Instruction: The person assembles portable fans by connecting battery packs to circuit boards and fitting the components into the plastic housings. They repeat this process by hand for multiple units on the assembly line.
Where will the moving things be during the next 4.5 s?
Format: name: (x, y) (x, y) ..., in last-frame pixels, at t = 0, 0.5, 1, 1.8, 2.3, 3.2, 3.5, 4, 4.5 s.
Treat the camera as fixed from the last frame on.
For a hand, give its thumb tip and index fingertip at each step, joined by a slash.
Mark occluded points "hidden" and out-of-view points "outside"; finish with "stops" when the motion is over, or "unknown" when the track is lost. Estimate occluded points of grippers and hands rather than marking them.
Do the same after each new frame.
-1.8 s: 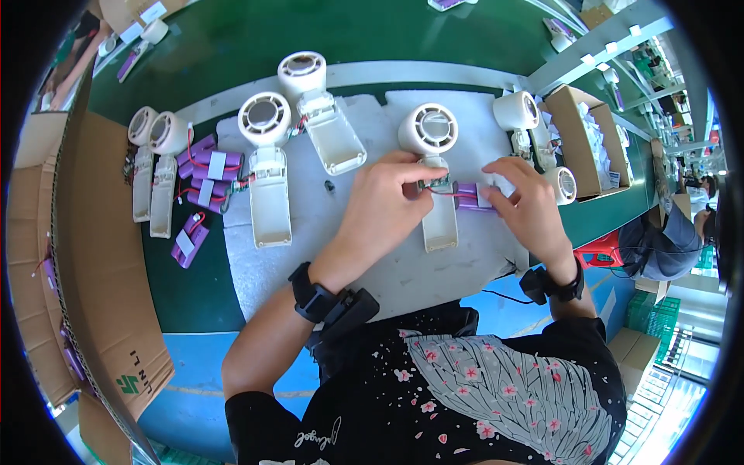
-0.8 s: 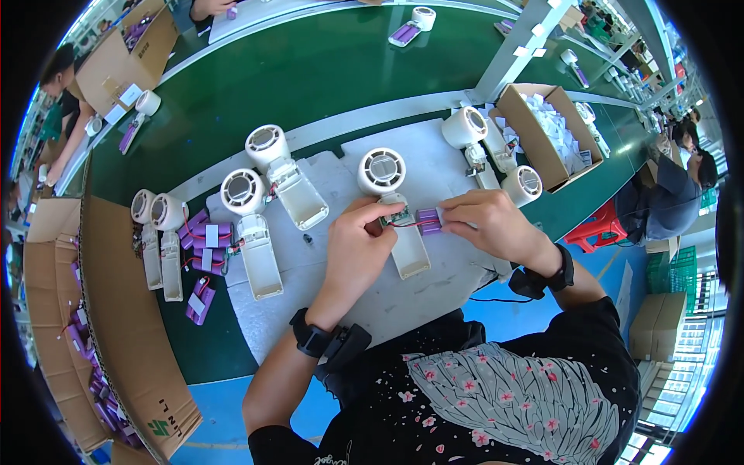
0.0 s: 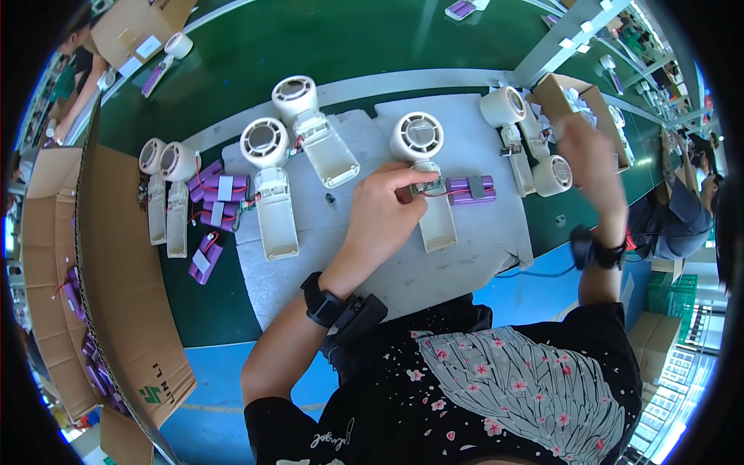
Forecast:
white fan housing: (427, 177) (427, 177) (428, 176) (429, 174) (429, 174) (431, 171) (434, 172) (437, 161) outside
purple battery pack: (471, 189) (469, 193) (485, 221) (461, 225) (451, 222) (446, 215) (448, 215) (452, 204) (419, 13)
left hand: (416, 200)/(432, 177) (423, 199)/(433, 172) (432, 200)/(437, 172) (432, 196)/(438, 177) (429, 194)/(439, 177) (441, 219)/(439, 175) (440, 215)/(439, 174) (442, 208)/(440, 158) outside
right hand: (566, 138)/(568, 126) (467, 206)/(448, 172) (501, 237)/(451, 188) (476, 262)/(446, 198) (463, 254)/(445, 206) (452, 247)/(447, 205) (457, 248)/(436, 196) (455, 232)/(432, 187) (400, 138)/(386, 107)

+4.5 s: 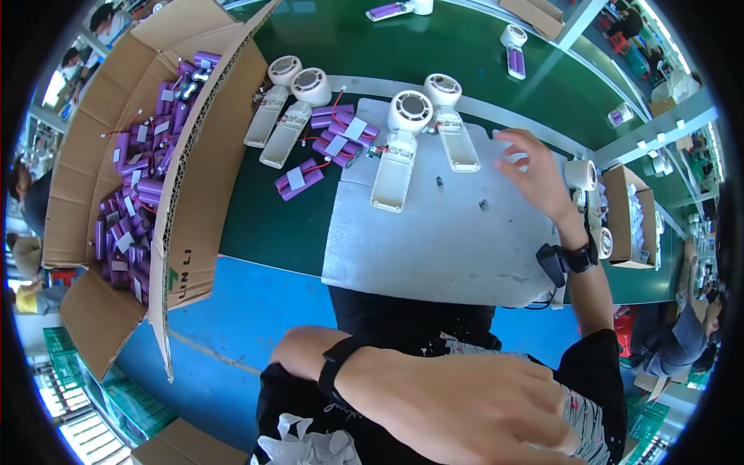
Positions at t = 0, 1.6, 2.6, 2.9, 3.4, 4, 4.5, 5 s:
white fan housing: (450, 121) (450, 121) (466, 128) (509, 157) (515, 171) stops
purple battery pack: (299, 179) (514, 218) (524, 170) (536, 164) (531, 188) (523, 207) stops
small green circuit board: hidden hidden hidden (481, 160) (492, 171) (495, 190) stops
left hand: outside/(555, 461) (492, 194)/(494, 185) (468, 178)/(470, 167) (503, 212)/(503, 201) (492, 187)/(496, 172) (488, 198)/(495, 187) (493, 197)/(497, 185) (484, 195)/(501, 183)
right hand: (501, 164)/(499, 135) (494, 210)/(499, 164) (503, 160)/(503, 151) (511, 167)/(511, 153) (516, 191)/(518, 180) (502, 204)/(506, 188) (504, 201)/(507, 189) (505, 209)/(506, 196)

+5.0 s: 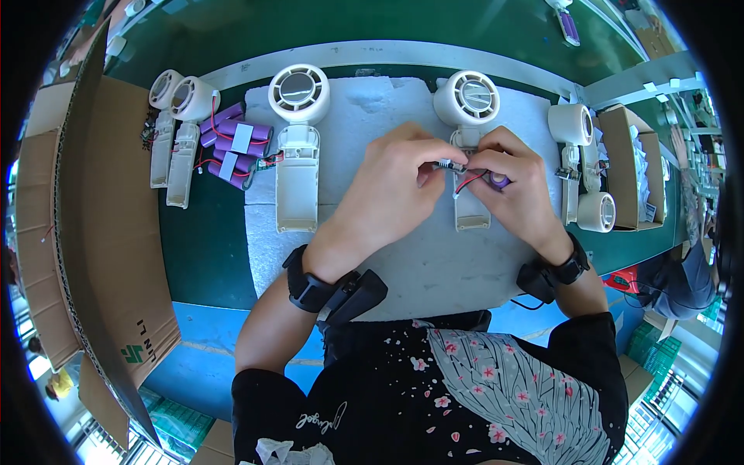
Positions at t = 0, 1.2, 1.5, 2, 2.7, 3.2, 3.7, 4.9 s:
purple battery pack: (498, 179) (506, 183) (512, 171) (514, 174) (505, 177) stops
small green circuit board: (449, 165) (451, 156) (454, 159) (456, 157) (442, 158) (439, 157) (445, 146) (448, 145)
left hand: (438, 172)/(459, 153) (447, 174)/(464, 146) (450, 176)/(466, 148) (463, 170)/(460, 157) (453, 165)/(453, 156) (447, 174)/(454, 145) (447, 170)/(454, 131) (445, 171)/(445, 139)
right hand: (472, 182)/(470, 166) (474, 186)/(468, 170) (483, 165)/(476, 151) (476, 167)/(474, 151) (465, 172)/(464, 164) (468, 166)/(467, 158) (463, 177)/(460, 165) (464, 175)/(459, 162)

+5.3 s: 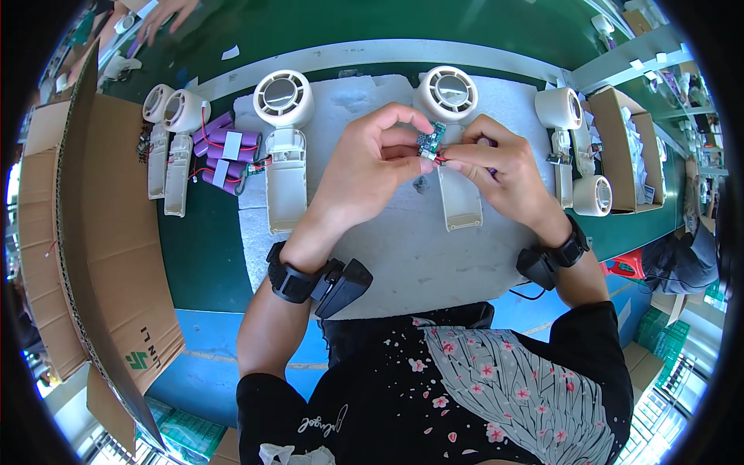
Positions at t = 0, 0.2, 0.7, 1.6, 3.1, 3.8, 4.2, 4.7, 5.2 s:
small green circuit board: (432, 141) (431, 141) (433, 143) (440, 141) (457, 145) (455, 143) (454, 152) stops
left hand: (432, 164)/(426, 133) (432, 163)/(426, 134) (428, 165)/(428, 140) (429, 158)/(442, 129) (435, 161)/(442, 138) (434, 159)/(441, 139) (437, 170)/(444, 134) (433, 164)/(445, 135) (433, 155)/(447, 141)

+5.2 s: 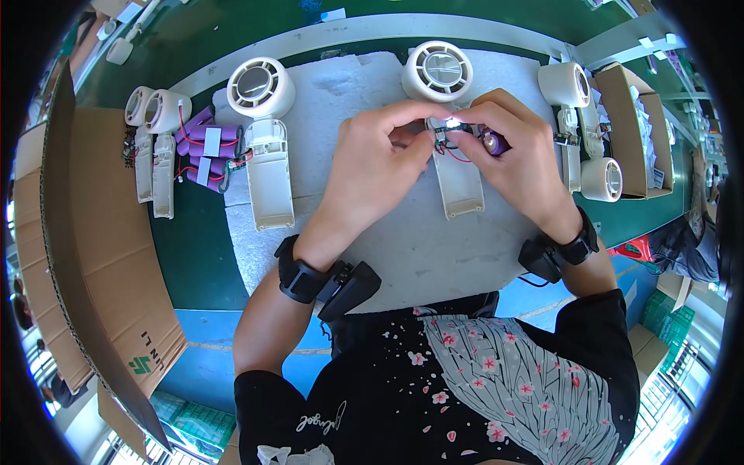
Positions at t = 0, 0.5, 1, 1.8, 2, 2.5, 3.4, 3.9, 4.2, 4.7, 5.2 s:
white fan housing: (450, 124) (450, 124) (450, 124) (450, 124) (450, 124) (450, 124) (450, 124) (428, 116) (428, 115) (431, 114) (440, 112)
purple battery pack: (493, 141) (506, 145) (492, 137) (482, 135) (483, 130) (493, 122) (501, 169) (497, 171) (478, 177) (453, 174) (461, 166)
small green circuit board: (451, 129) (454, 133) (435, 126) stops
left hand: (428, 136)/(443, 120) (435, 142)/(459, 121) (426, 142)/(441, 118) (426, 141)/(441, 118) (426, 139)/(440, 117) (427, 140)/(445, 115) (417, 137)/(435, 109) (429, 143)/(434, 113) (428, 140)/(435, 112) (422, 139)/(440, 113) (423, 150)/(434, 120)
right hand: (458, 139)/(464, 118) (469, 167)/(469, 128) (497, 141)/(489, 115) (493, 156)/(496, 152) (498, 149)/(502, 146) (505, 132)/(501, 125) (488, 183)/(460, 122) (519, 226)/(460, 130) (494, 229)/(456, 142) (460, 211)/(442, 151) (459, 205)/(463, 165)

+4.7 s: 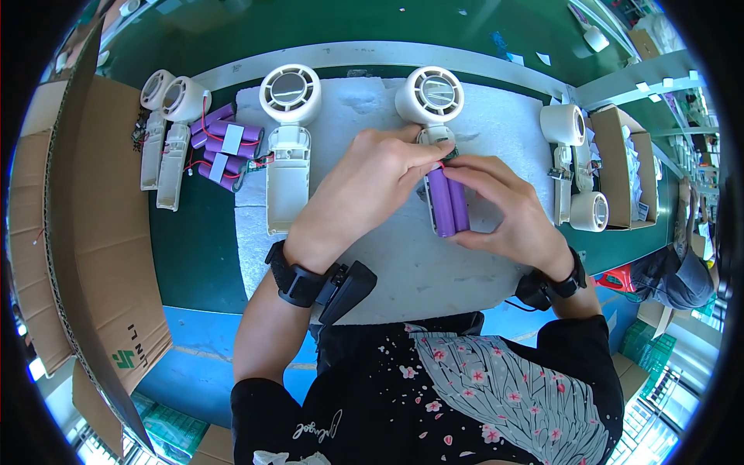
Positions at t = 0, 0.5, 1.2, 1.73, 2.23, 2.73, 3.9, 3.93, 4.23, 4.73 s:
white fan housing: (437, 142) (444, 141) (457, 131) outside stops
purple battery pack: (448, 201) (456, 193) (465, 177) (476, 8) stops
purple battery pack: (232, 138) (232, 138) (232, 138) (214, 136) (191, 133) (475, 135) (499, 174) (498, 169) (493, 129) (485, 168)
white fan housing: (164, 0) (164, 0) (164, 0) (164, 0) (164, 0) (164, 0) (437, 95) (446, 120) (477, 131) (469, 137)
left hand: (433, 164)/(452, 142) (433, 175)/(445, 148) (443, 189)/(449, 144) (269, 98)/(251, 73) (199, 106)/(194, 103) (434, 86)/(436, 43) (331, 37)/(408, 19) (357, 76)/(429, 67) (442, 147)/(462, 127) (448, 175)/(445, 155)
right hand: (459, 235)/(450, 177) (459, 229)/(468, 192) (458, 228)/(445, 169) (465, 116)/(464, 85) (453, 131)/(464, 84) (437, 149)/(459, 122) (474, 103)/(474, 133) (477, 112)/(479, 138) (458, 143)/(481, 136) (466, 165)/(470, 151)

